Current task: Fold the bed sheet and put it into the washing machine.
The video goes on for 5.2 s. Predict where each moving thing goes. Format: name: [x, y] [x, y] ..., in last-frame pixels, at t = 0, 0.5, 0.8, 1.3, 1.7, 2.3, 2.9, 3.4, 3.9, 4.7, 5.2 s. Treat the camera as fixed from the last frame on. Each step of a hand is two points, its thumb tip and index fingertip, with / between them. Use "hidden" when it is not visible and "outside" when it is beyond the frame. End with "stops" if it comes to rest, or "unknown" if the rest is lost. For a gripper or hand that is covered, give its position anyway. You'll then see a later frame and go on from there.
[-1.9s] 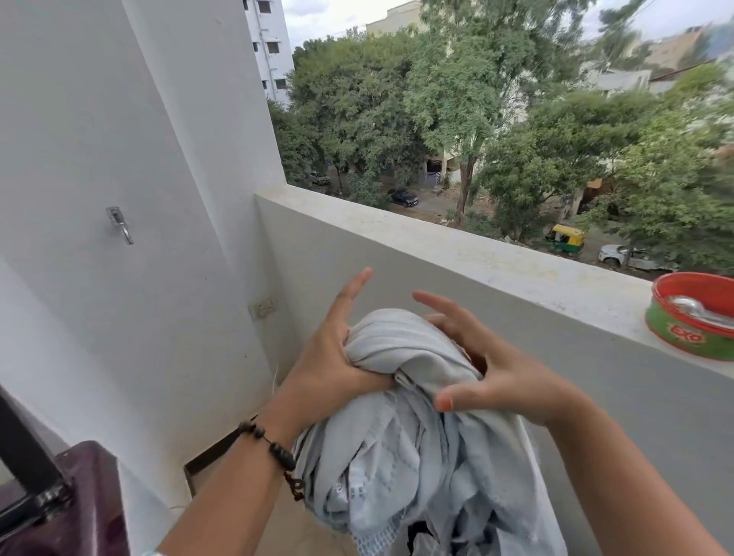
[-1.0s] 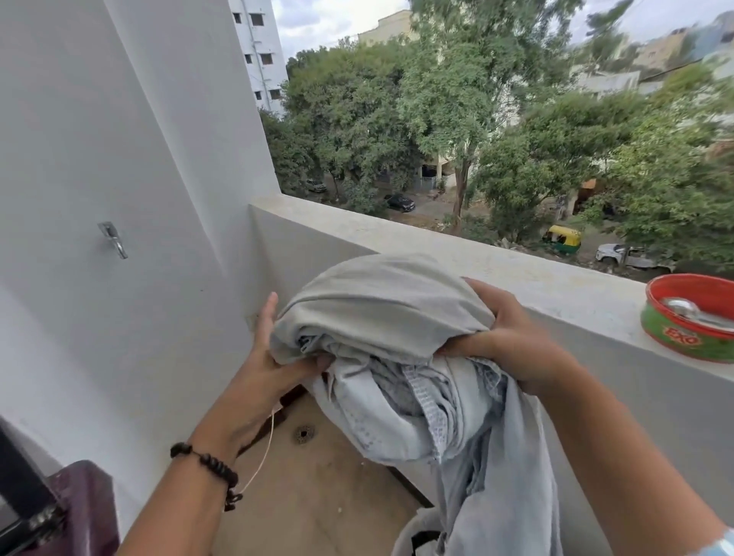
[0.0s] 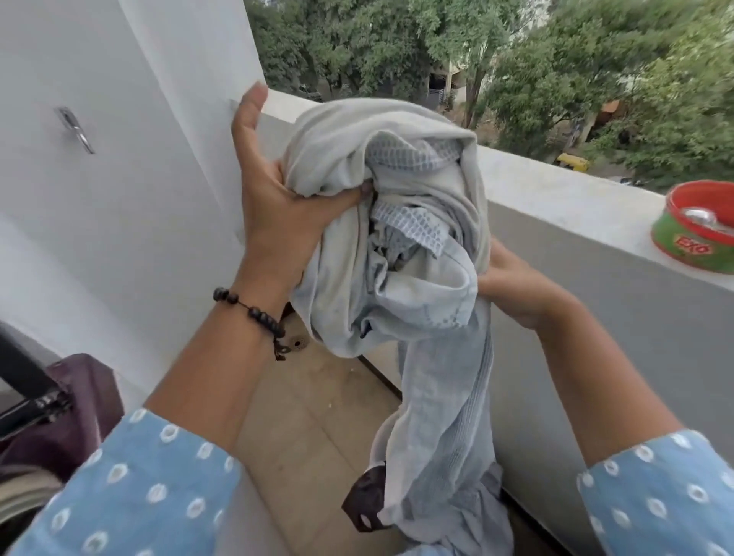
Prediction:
light grey patterned bed sheet: [390, 241] [390, 266] [402, 311] [387, 304] [366, 223] [422, 298] [367, 275] [362, 231] [397, 278] [366, 221] [381, 255]
left hand: [369, 182]/[269, 106] [353, 274]/[297, 186] [379, 324]/[330, 164] [362, 243]/[330, 184] [280, 132]/[268, 125] [347, 311]/[292, 157] [311, 205]/[270, 161] [294, 186]/[297, 175] [388, 310]/[335, 133] [281, 161]/[229, 148] [316, 282]/[241, 180]
right hand: [434, 291]/[433, 213] [428, 227]/[432, 206] [407, 253]/[413, 241] [423, 282]/[427, 184] [450, 293]/[450, 199] [412, 251]/[399, 188] [433, 294]/[432, 185] [406, 260]/[430, 189] [376, 261]/[361, 170] [456, 302]/[459, 206] [435, 225]/[442, 166]

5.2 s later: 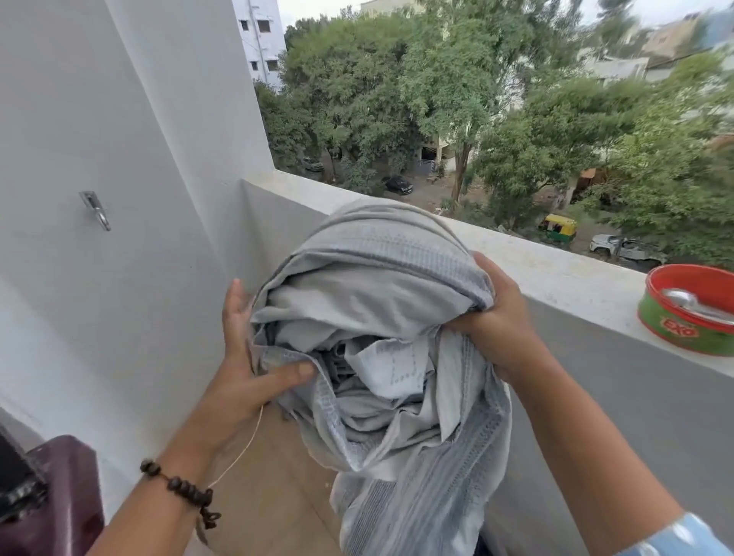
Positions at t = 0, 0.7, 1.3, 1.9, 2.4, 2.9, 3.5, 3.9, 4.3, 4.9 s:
light grey patterned bed sheet: [378, 344] [399, 394] [388, 346] [400, 408] [387, 353] [345, 358] [305, 418] [305, 478] [306, 551] outside
left hand: [315, 378]/[247, 273] [378, 308]/[299, 230] [319, 305]/[260, 263] [384, 403]/[313, 271] [333, 327]/[270, 251] [271, 319]/[229, 290] [244, 407]/[226, 363] [246, 476]/[219, 418] outside/[193, 481] outside
right hand: [429, 313]/[433, 259] [425, 371]/[438, 243] [432, 342]/[449, 290] [376, 346]/[361, 290] [492, 327]/[468, 266] [417, 385]/[409, 350] [365, 422]/[382, 363] [369, 460]/[370, 396] [380, 517]/[383, 434] outside/[108, 548]

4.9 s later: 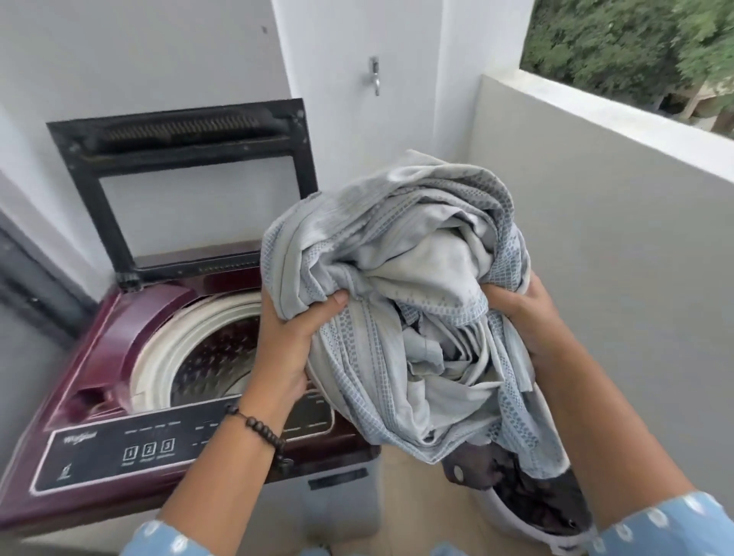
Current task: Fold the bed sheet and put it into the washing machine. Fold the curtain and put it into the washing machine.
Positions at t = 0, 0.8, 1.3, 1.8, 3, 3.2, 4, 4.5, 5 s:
light grey patterned bed sheet: [401, 304] [219, 322] [259, 370] [257, 371] [259, 377] [259, 377] [259, 377] hidden hidden
left hand: [352, 303]/[317, 263] [188, 311]/[165, 296] [235, 356]/[209, 370] [223, 360]/[212, 378] [250, 346]/[243, 321] [251, 337]/[240, 307] [420, 337]/[414, 297] [522, 417]/[524, 379] [513, 462]/[521, 436]
right hand: [469, 296]/[468, 252] [245, 302]/[254, 279] [264, 330]/[295, 327] [258, 326]/[279, 318] [252, 359]/[256, 326] [252, 346]/[257, 309] [417, 336]/[435, 304] [547, 426]/[574, 400] [534, 465]/[557, 448]

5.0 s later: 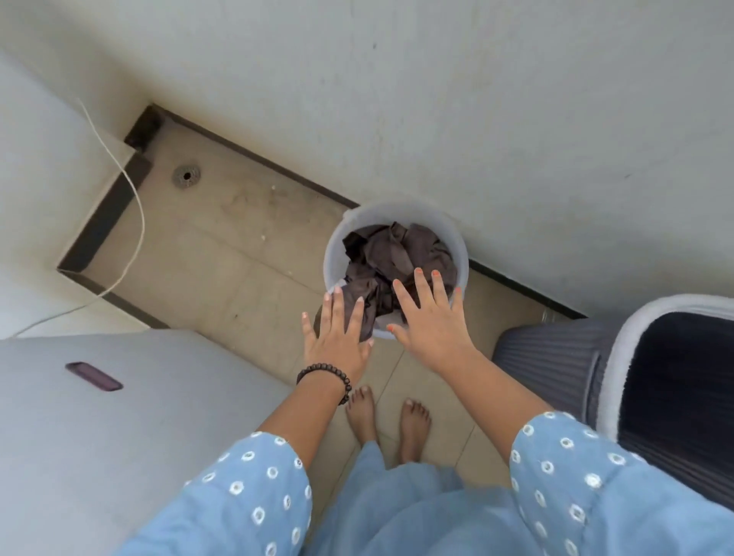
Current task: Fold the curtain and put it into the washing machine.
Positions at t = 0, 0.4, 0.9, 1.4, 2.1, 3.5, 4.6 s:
dark brown eyelet curtain: [396, 266] [396, 266] [396, 266] [393, 269] [375, 279] [362, 190] [503, 223]
left hand: [370, 334]/[358, 293] [352, 324]/[340, 293] [343, 324]/[331, 289] [348, 313]/[353, 310] [321, 288]/[320, 284] unknown
right hand: [389, 320]/[397, 274] [360, 319]/[361, 285] [352, 323]/[350, 292] [361, 318]/[363, 304] [425, 268]/[426, 292] unknown

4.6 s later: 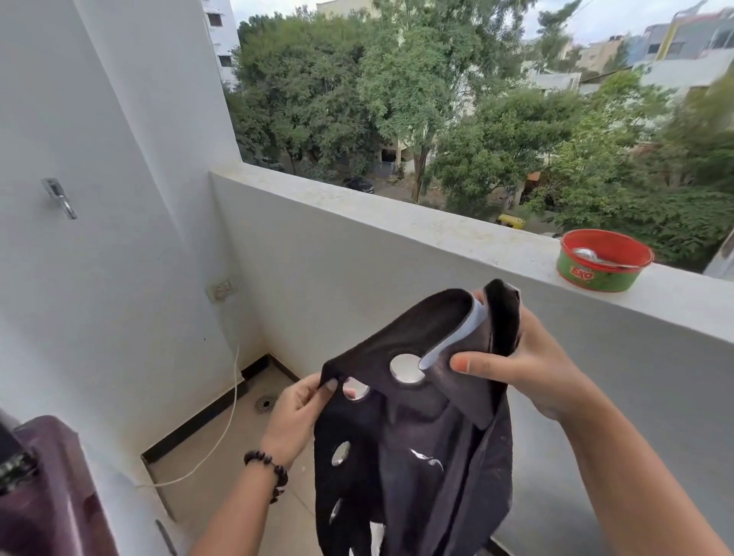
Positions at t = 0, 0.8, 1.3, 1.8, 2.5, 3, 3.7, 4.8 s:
dark brown eyelet curtain: [419, 424] [417, 432] [449, 401] [415, 421] [440, 397] [421, 409] [430, 395] [427, 419]
left hand: [338, 381]/[351, 376] [398, 329]/[389, 311] [346, 389]/[359, 388] [392, 292]/[399, 289] [375, 439]/[386, 403] [358, 323]/[378, 316] [367, 327]/[349, 277] [452, 356]/[450, 317]
right hand: [454, 366]/[452, 313] [411, 376]/[406, 322] [490, 332]/[464, 278] [398, 385]/[402, 292] [452, 328]/[447, 298] [447, 348]/[429, 316] [455, 338]/[441, 311] [419, 272]/[393, 255]

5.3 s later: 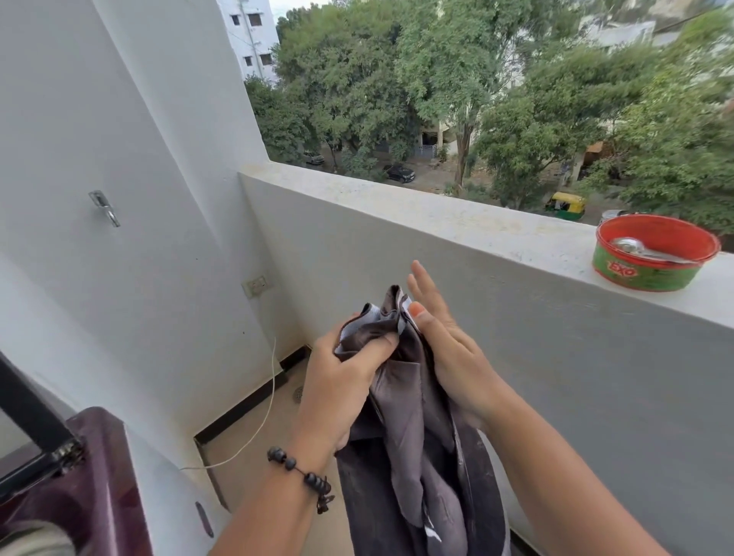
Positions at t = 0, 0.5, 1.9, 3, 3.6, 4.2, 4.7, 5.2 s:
dark brown eyelet curtain: [413, 441] [403, 448] [319, 396] [242, 363] [273, 411] [319, 391] [302, 290] [376, 324]
left hand: [398, 333]/[407, 321] [388, 331]/[389, 326] [232, 363]/[214, 337] [194, 336]/[194, 313] [165, 444]/[169, 346] [297, 371]/[296, 324] [262, 290]/[266, 272] [290, 369]/[248, 277]
right hand: [402, 303]/[406, 258] [396, 328]/[399, 277] [327, 386]/[322, 322] [241, 438]/[288, 351] [283, 407]/[276, 360] [305, 366]/[294, 306] [339, 333]/[350, 255] [391, 313]/[376, 261]

